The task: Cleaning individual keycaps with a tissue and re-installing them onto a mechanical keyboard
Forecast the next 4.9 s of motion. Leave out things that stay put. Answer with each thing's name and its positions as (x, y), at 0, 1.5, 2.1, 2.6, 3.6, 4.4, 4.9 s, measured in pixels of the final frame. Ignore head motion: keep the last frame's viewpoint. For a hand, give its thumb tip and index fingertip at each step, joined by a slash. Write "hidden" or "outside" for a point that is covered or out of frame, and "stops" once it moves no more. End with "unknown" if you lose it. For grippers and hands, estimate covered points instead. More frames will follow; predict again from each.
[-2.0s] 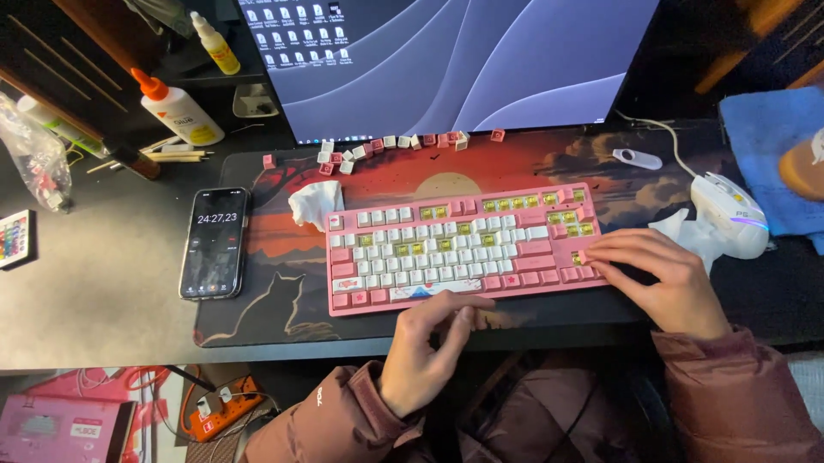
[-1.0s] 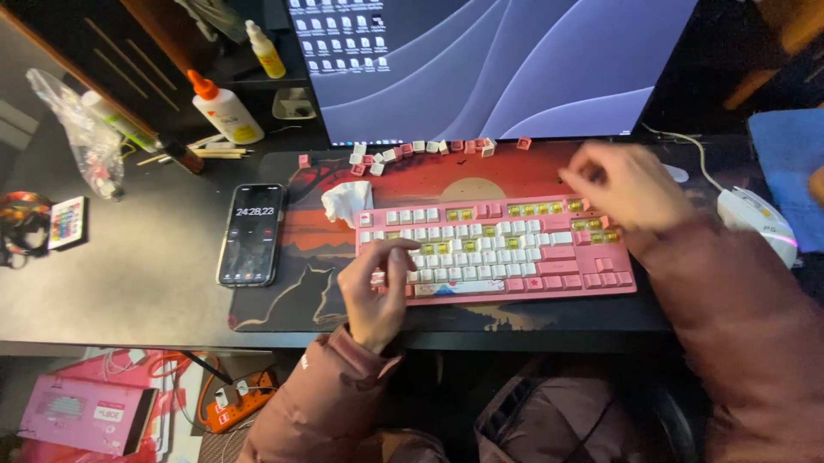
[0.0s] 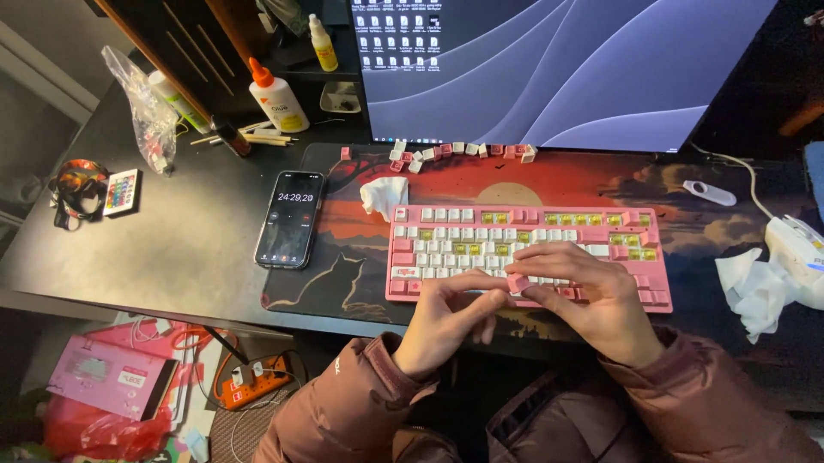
pink keycap: (518, 283) (652, 250) stops
white keycap: (528, 157) (528, 157) (528, 157) (528, 157) (496, 261) (513, 302) (513, 291)
left hand: (499, 291)/(513, 284) (362, 210)/(377, 253) (363, 210)/(379, 249) (363, 206)/(380, 247) (462, 264)/(485, 271) (495, 297)/(501, 303) (509, 301)/(505, 309)
right hand: (521, 294)/(514, 269) (654, 265)/(662, 246) (651, 266)/(649, 252) (667, 212)/(645, 206) (502, 273)/(488, 248) (507, 318)/(520, 313) (549, 332)/(547, 315)

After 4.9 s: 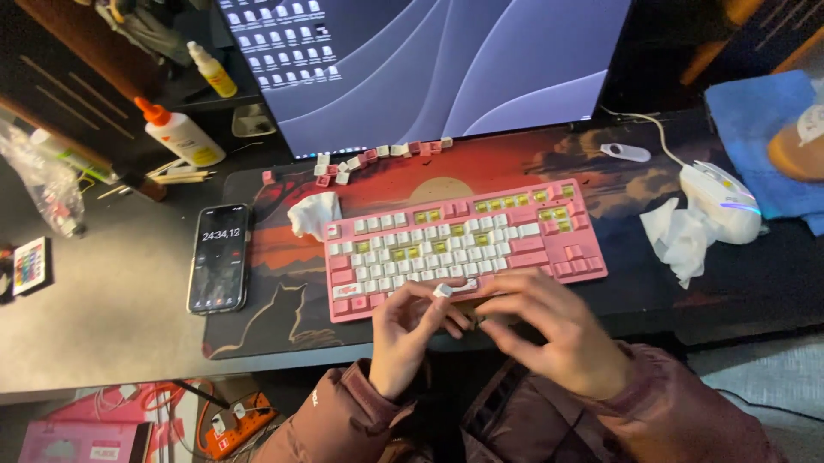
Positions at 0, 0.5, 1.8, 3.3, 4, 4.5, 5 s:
white keycap: (443, 292) (448, 292) (472, 316) (459, 303) (456, 274) (467, 235) (458, 242)
white tissue: (677, 239) (664, 231) (476, 331) (646, 241) (645, 256) stops
left hand: (446, 300)/(446, 308) (436, 292)/(463, 287) (470, 327)/(474, 317) (456, 305)/(466, 311) (448, 297)/(465, 288) (402, 276)/(428, 272) (368, 263)/(393, 257)
right hand: (487, 323)/(482, 308) (656, 216)/(672, 213) (482, 320)/(488, 320) (629, 249)/(636, 213) (480, 287)/(474, 268) (487, 246)/(482, 227) (493, 244)/(484, 224)

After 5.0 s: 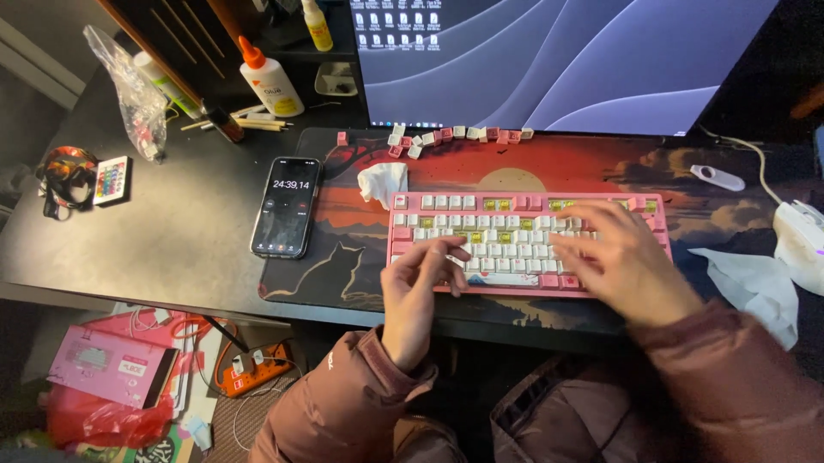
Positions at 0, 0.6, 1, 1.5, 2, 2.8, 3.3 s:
pink keycap: (514, 135) (515, 136) (501, 152) (509, 291) (521, 303) (506, 301) (521, 311)
left hand: (439, 243)/(462, 243) (352, 202)/(374, 199) (412, 222)/(431, 215) (498, 293)/(513, 278) (507, 294)/(526, 319) (499, 292)/(518, 314) (512, 301)/(535, 315)
right hand: (562, 250)/(556, 228) (518, 143)/(520, 130) (507, 171)/(495, 140) (504, 306)/(509, 278) (540, 324)/(556, 300) (719, 259)/(698, 261) (564, 347)/(565, 304)

